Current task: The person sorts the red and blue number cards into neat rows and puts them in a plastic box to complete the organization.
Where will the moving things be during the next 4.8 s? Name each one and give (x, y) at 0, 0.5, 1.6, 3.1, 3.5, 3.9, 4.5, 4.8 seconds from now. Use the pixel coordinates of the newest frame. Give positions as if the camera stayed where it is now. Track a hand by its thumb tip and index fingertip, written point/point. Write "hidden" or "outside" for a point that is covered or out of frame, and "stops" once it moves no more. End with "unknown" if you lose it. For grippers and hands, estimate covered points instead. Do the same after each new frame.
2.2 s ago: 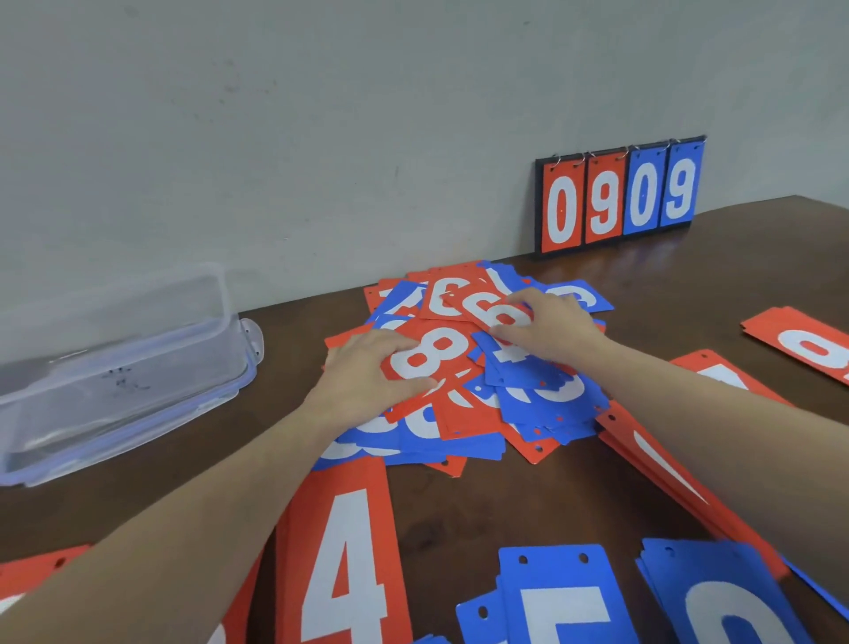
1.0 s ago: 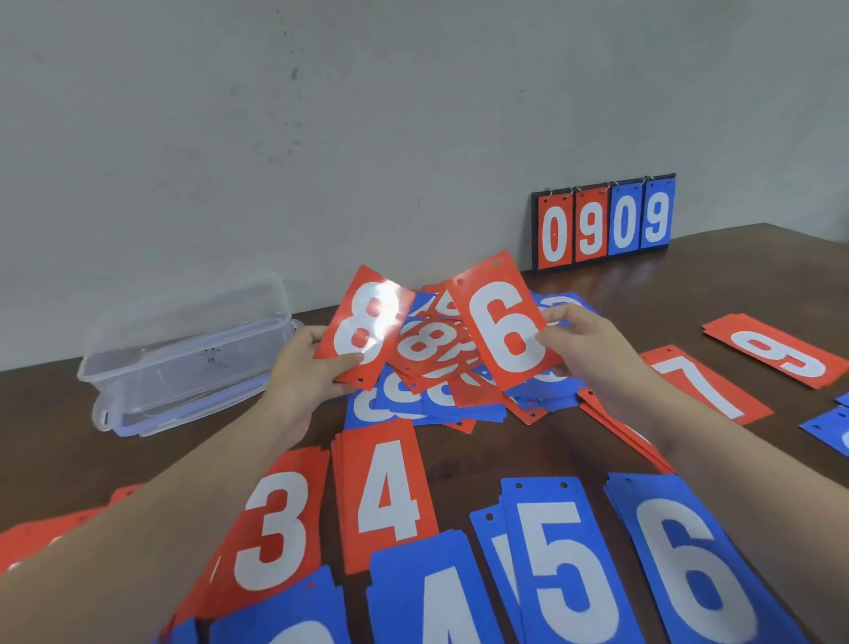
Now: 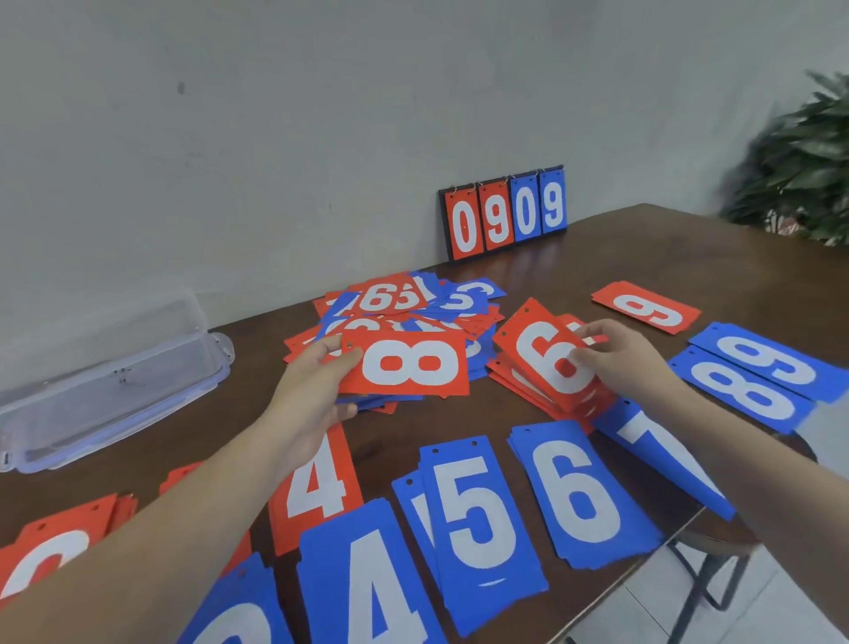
red number 8 card: (407, 363) (469, 341) (613, 323) (624, 318) stops
red number 6 card: (550, 355) (543, 379) stops
red number 8 card: (351, 336) (351, 336) (351, 336) (351, 336) (351, 336) (344, 337) (335, 332) (334, 322)
red number 6 card: (378, 297) (378, 297) (378, 297) (378, 297) (378, 297) (375, 298) (403, 312) (402, 311)
left hand: (359, 339)/(353, 333) (436, 329)/(430, 312) (592, 297)/(592, 280) (364, 340)/(362, 324) (358, 349)/(344, 328) (352, 345)/(334, 326) (318, 338)/(315, 316) (314, 326)/(300, 312)
right hand: (574, 346)/(576, 335) (586, 348)/(588, 336) (673, 306)/(663, 303) (458, 317)/(451, 306) (427, 307)/(422, 299) (378, 306)/(379, 293) (395, 329)/(399, 295) (394, 328)/(398, 289)

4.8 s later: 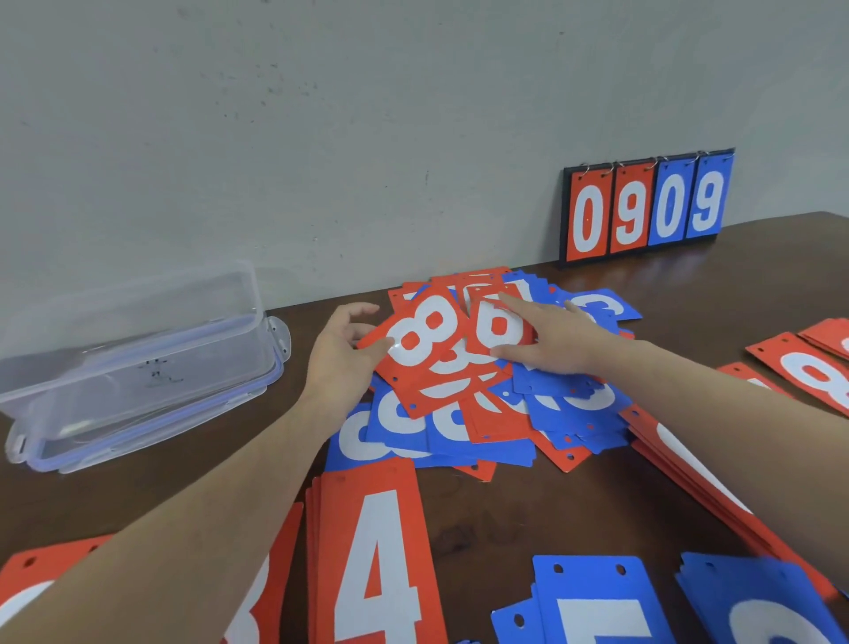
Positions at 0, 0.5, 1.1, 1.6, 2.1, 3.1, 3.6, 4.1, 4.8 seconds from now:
red number 8 card: (421, 331) (394, 319) (274, 437) (375, 460) (537, 423) (841, 367) (826, 380) stops
red number 6 card: (500, 323) (501, 316) (505, 441) (669, 437) (729, 464) (745, 479) stops
red number 8 card: hidden hidden hidden (458, 353) (458, 353) (458, 353) (458, 353) (468, 351) (429, 317)
red number 6 card: hidden hidden (501, 317) (501, 317) (501, 317) (501, 317) (501, 317) (501, 317) (497, 300)
pile of red and blue number cards: (478, 374) (478, 374) (478, 374) (478, 374) (478, 374) (478, 374) (478, 374) (524, 368) (479, 342)
left hand: (393, 331)/(377, 310) (351, 301)/(329, 284) (208, 362)/(230, 366) (316, 416)/(320, 383) (484, 366)/(476, 337) (781, 331)/(771, 306) (698, 329)/(705, 316) (506, 469)/(502, 378) (426, 340)/(414, 329)
right hand: (492, 347)/(499, 293) (511, 344)/(508, 277) (508, 423)/(513, 347) (674, 429)/(672, 387) (732, 440)/(747, 420) outside outside/(845, 378) (579, 450)/(556, 363) (481, 332)/(494, 306)

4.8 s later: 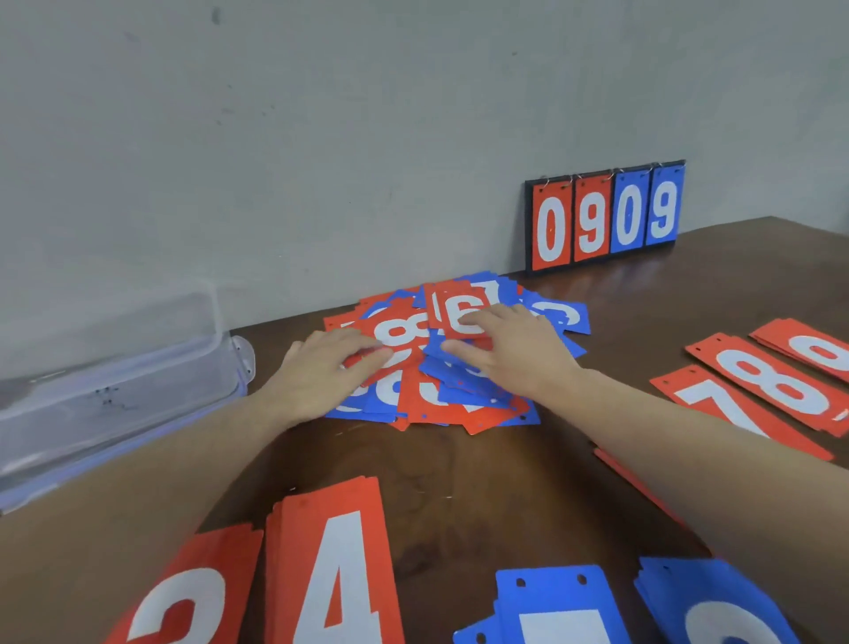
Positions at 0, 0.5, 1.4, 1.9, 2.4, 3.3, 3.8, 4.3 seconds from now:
red number 8 card: (399, 331) (400, 332) (390, 321) (310, 374) (200, 511) (380, 472) (613, 423) (756, 355)
red number 6 card: (464, 312) (463, 320) (475, 321) (451, 367) (429, 466) (637, 437) (660, 461) (660, 461)
left hand: (392, 355)/(382, 344) (397, 338)/(376, 312) (359, 312)/(342, 284) (239, 324)/(244, 304) (101, 480)/(115, 435) (336, 413)/(334, 395) (595, 364)/(581, 350) (742, 319)/(723, 306)
right hand: (447, 345)/(461, 318) (449, 338)/(462, 311) (486, 334)/(495, 292) (463, 382)/(470, 362) (442, 445)/(434, 425) (667, 428)/(644, 380) (743, 415)/(735, 372) outside

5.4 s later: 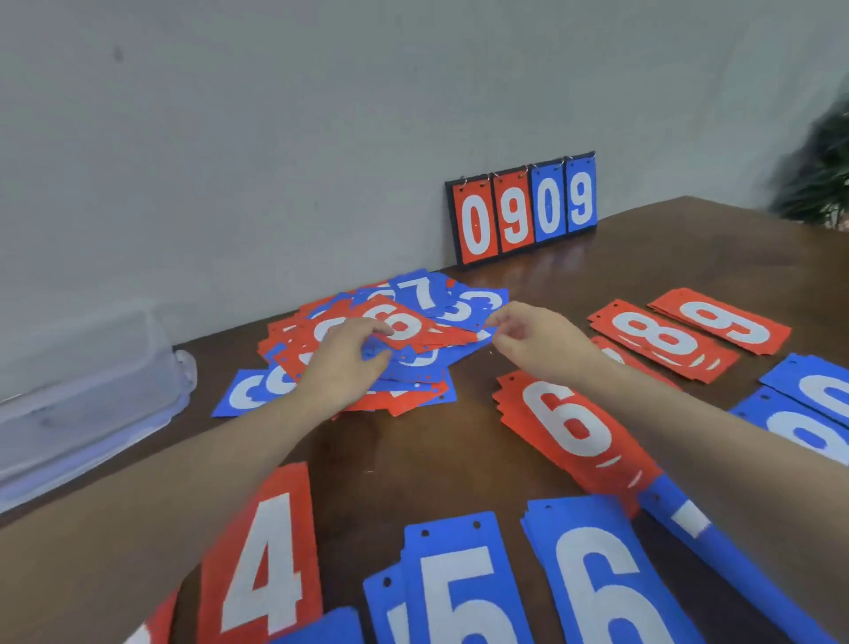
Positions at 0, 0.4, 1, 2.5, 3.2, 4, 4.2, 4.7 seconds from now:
red number 9 card: (329, 331) (329, 331) (335, 333) (288, 326) (351, 383) (456, 383) (465, 377) (578, 353)
red number 6 card: (393, 323) (393, 323) (390, 318) (361, 301) (481, 343) (560, 414) (560, 423) (560, 423)
left hand: (383, 355)/(391, 337) (323, 341)/(305, 324) (314, 340)/(302, 312) (220, 329)/(217, 302) (269, 355)/(264, 334) (405, 345)/(402, 327) (421, 340)/(416, 324) (554, 322)/(551, 310)
right hand: (499, 335)/(486, 328) (417, 326)/(411, 319) (377, 334)/(399, 297) (382, 311)/(387, 293) (491, 324)/(488, 315) (564, 402)/(565, 371) (581, 384)/(583, 359) (747, 360)/(733, 343)

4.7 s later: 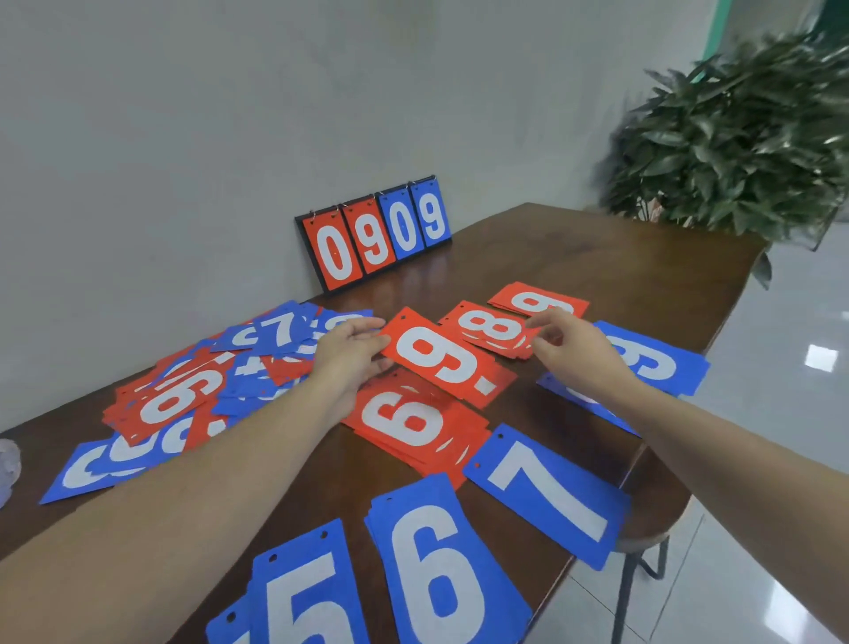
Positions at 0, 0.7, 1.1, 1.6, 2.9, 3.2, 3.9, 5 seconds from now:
red number 9 card: (436, 355) (532, 310) (539, 302) stops
red number 9 card: (180, 394) (180, 394) (180, 394) (180, 394) (177, 395) (177, 399) (123, 424) (209, 472)
blue number 7 card: (277, 328) (277, 328) (277, 328) (277, 328) (284, 337) (290, 330) (270, 366) (380, 413)
left hand: (386, 333)/(383, 323) (501, 285)/(498, 274) (437, 293)/(435, 283) (272, 364)/(273, 347) (173, 400)/(135, 373) (150, 398)/(133, 372) (75, 435)/(73, 435) (157, 463)/(137, 427)
right hand: (535, 335)/(527, 324) (568, 311)/(560, 305) (489, 312)/(481, 304) (362, 340)/(355, 333) (272, 362)/(296, 330) (288, 364)/(297, 301) (292, 344)/(284, 351) (386, 383)/(380, 385)

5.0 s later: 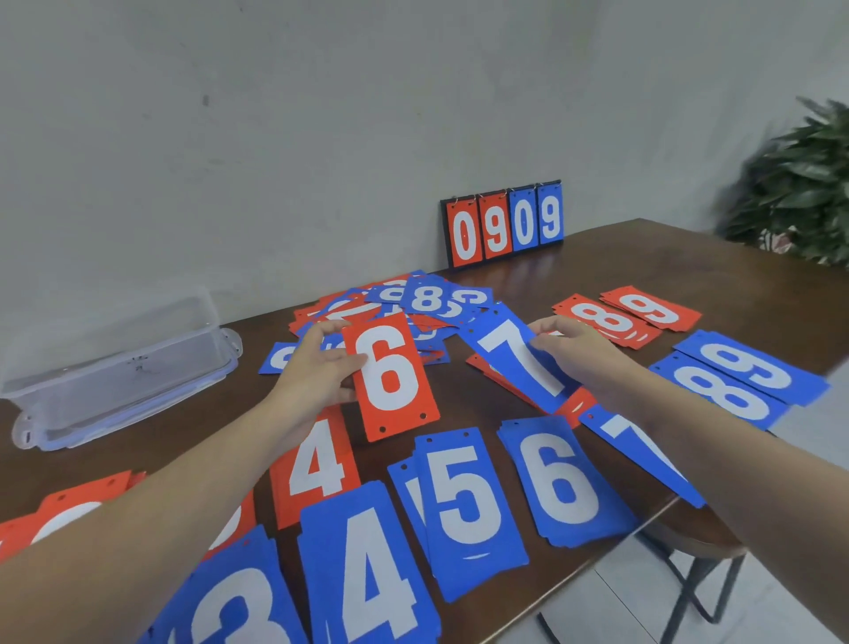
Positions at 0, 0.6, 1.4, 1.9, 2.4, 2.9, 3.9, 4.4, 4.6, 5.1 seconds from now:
red number 9 card: (389, 372) (475, 378) (468, 363) (514, 323) (555, 296) (659, 299) (654, 313) stops
blue number 7 card: (521, 356) (643, 420) (642, 453) stops
left hand: (370, 351)/(355, 326) (461, 358)/(443, 327) (450, 346)/(433, 331) (498, 324)/(471, 302) (552, 321)/(541, 313) (551, 283)/(551, 277) (448, 312)/(450, 302) (354, 322)/(337, 302) (353, 322)/(330, 305) (355, 321)/(339, 302)
right hand: (531, 333)/(525, 335) (666, 394)/(662, 389) (593, 359)/(594, 349) (574, 315)/(572, 330) (585, 302)/(585, 303) (676, 282)/(655, 274) (538, 290)/(527, 284) (448, 300)/(440, 294) (427, 305)/(425, 292) (425, 301)/(425, 296)

